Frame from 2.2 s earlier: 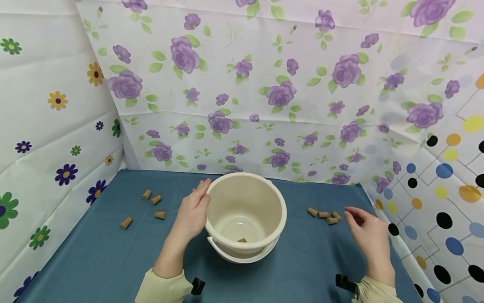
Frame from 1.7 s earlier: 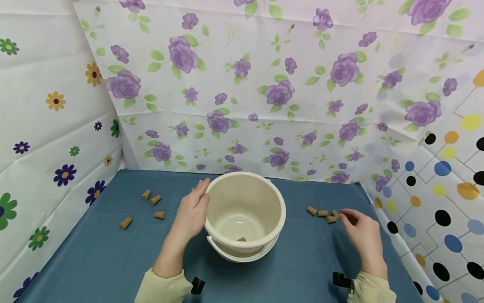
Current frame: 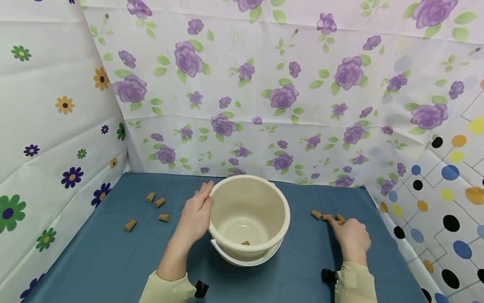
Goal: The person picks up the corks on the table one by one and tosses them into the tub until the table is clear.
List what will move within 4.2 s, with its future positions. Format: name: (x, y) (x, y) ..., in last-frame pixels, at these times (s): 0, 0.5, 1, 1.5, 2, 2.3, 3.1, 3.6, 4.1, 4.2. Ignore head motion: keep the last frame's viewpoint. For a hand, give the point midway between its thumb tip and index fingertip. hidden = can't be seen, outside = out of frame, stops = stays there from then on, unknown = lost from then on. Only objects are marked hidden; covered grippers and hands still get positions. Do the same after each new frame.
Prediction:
brown cork: hidden hidden (335, 222) (337, 205) (334, 194) (335, 192) (303, 185) (274, 200) (261, 207) (258, 210)
right hand: (329, 226) (331, 226) (332, 225) (333, 209) (331, 198) (330, 196) (299, 190) (271, 202) (260, 209) (257, 212)

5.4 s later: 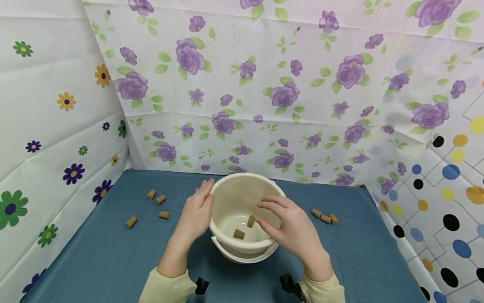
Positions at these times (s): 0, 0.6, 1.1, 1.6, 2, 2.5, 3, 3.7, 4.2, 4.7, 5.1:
right hand: (254, 212) (253, 210) (258, 209) (277, 206) (296, 206) (311, 210) (319, 212) (335, 212) (330, 215) stops

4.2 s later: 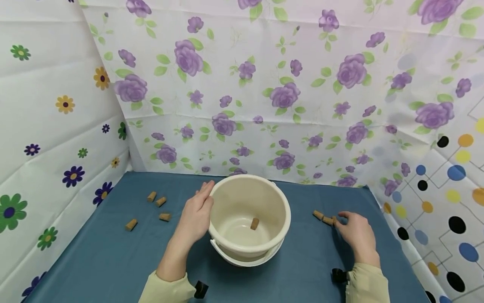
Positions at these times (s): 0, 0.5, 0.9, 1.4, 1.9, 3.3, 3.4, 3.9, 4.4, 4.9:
brown cork: (335, 220) (336, 219) (336, 219) (336, 220) (340, 218) (325, 201) (323, 201) (316, 198) (303, 196) (286, 196)
right hand: (332, 217) (331, 219) (331, 220) (333, 222) (337, 219) (321, 203) (320, 203) (312, 200) (301, 198) (285, 198)

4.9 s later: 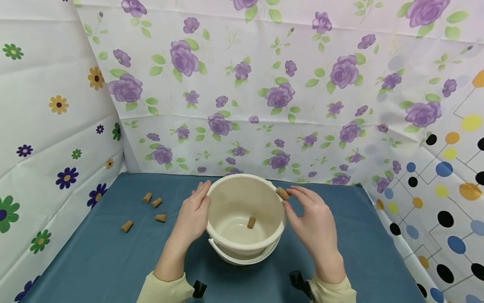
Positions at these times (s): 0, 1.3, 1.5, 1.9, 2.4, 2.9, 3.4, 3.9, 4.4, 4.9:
brown cork: (283, 194) (248, 205) (247, 205) (245, 209) (243, 214) (232, 237) stops
right hand: (282, 197) (248, 207) (247, 207) (246, 211) (242, 214) (241, 214) (243, 214) (255, 209) (265, 206) (275, 205)

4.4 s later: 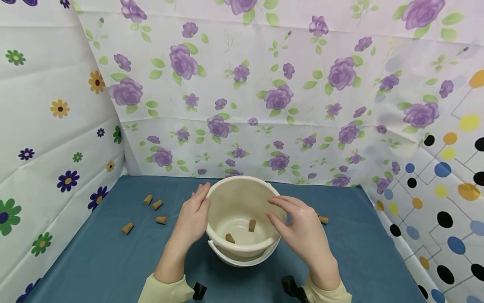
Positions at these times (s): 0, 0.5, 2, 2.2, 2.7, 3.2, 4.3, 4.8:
right hand: (264, 207) (274, 206) (321, 201) (319, 202) (321, 201) (323, 202) (323, 206) (319, 214)

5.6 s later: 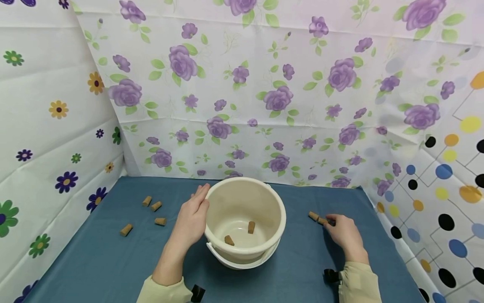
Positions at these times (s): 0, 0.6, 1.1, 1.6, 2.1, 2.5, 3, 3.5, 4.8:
brown cork: (322, 221) (323, 220) (325, 221) (330, 216) (331, 211) (332, 208) (332, 206) (330, 200) (299, 190)
right hand: (320, 218) (321, 221) (324, 221) (327, 217) (328, 213) (329, 210) (329, 207) (326, 201) (298, 191)

